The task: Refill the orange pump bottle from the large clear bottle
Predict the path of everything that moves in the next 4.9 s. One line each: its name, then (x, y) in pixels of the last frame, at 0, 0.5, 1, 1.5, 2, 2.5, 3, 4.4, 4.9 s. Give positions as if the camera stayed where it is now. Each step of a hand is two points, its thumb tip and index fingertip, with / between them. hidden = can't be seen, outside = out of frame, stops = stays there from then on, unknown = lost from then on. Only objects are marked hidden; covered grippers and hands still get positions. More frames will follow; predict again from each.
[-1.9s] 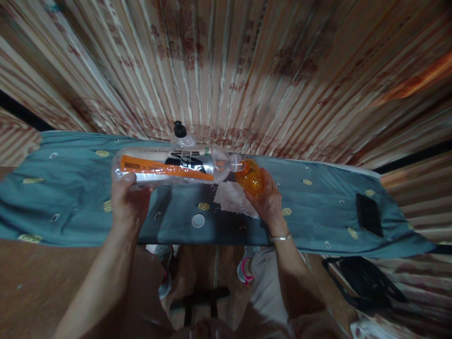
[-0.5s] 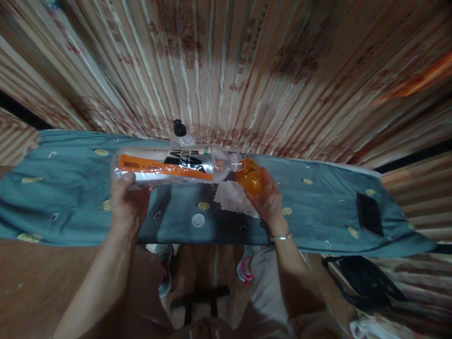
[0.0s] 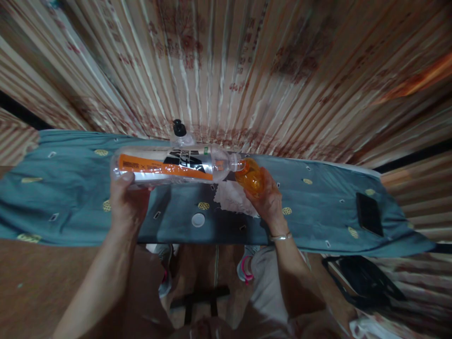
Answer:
orange pump bottle: (251, 177) (251, 177) (251, 177) (251, 177) (251, 177) (251, 177) (248, 176) (242, 175) (242, 176)
right hand: (244, 187)/(258, 169) (243, 188)/(258, 168) (243, 187)/(257, 169) (243, 187)/(258, 169) (243, 188)/(258, 169) (244, 188)/(259, 168) (242, 187)/(256, 167) (238, 188)/(248, 166) (238, 188)/(248, 166)

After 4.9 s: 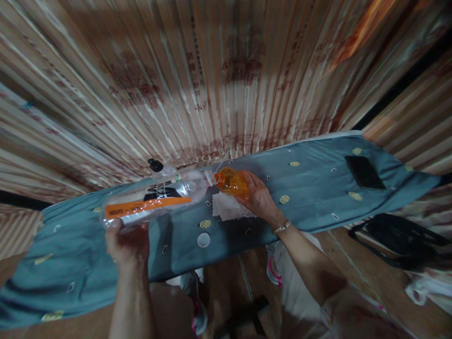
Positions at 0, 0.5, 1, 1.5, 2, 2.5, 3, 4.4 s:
left hand: (122, 212)/(125, 196) (124, 213)/(125, 199) (120, 215)/(117, 209) (121, 214)/(119, 207) (121, 215)/(121, 213) (120, 214)/(118, 206) (120, 214)/(118, 207) (117, 214)/(114, 198)

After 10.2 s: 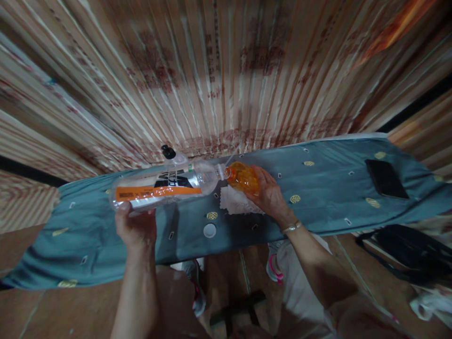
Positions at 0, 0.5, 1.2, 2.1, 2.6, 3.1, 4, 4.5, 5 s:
large clear bottle with orange label: (167, 186) (167, 185) (167, 185) (198, 174) (209, 174) (207, 173) (195, 172) (187, 176) (187, 181)
orange pump bottle: (244, 178) (244, 178) (245, 178) (255, 169) (265, 167) (261, 167) (254, 171) (256, 172) (257, 172)
left hand: (128, 197)/(126, 184) (128, 197)/(128, 187) (129, 197)/(131, 188) (165, 185)/(170, 179) (177, 179)/(181, 177) (173, 181)/(180, 178) (165, 187)/(172, 180) (166, 193)/(175, 188) (169, 198)/(177, 189)
right hand: (242, 190)/(245, 167) (243, 190)/(247, 167) (244, 190)/(247, 167) (248, 183)/(258, 158) (250, 180)/(262, 159) (245, 178)/(254, 162) (240, 183)/(252, 163) unknown

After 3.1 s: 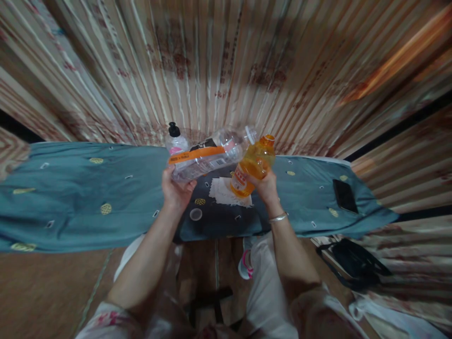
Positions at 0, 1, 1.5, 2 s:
large clear bottle with orange label: (206, 158) (196, 154) (186, 158) (184, 163)
left hand: (171, 159)/(178, 160) (162, 163)/(169, 160) (161, 170)/(169, 168) (162, 176)/(170, 171)

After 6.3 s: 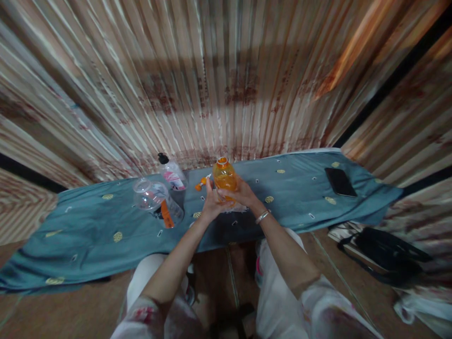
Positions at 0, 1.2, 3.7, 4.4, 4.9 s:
orange pump bottle: (225, 178) (200, 192) hidden (217, 187) (218, 189)
white paper tissue: (227, 203) (231, 202) (216, 162) (230, 173) (222, 189)
left hand: (236, 202)/(214, 174) (217, 205)/(201, 192) unknown
right hand: (214, 192)/(219, 179) (236, 194)/(235, 190) (199, 182)/(199, 189) (216, 172)/(220, 180) (216, 206)/(199, 197)

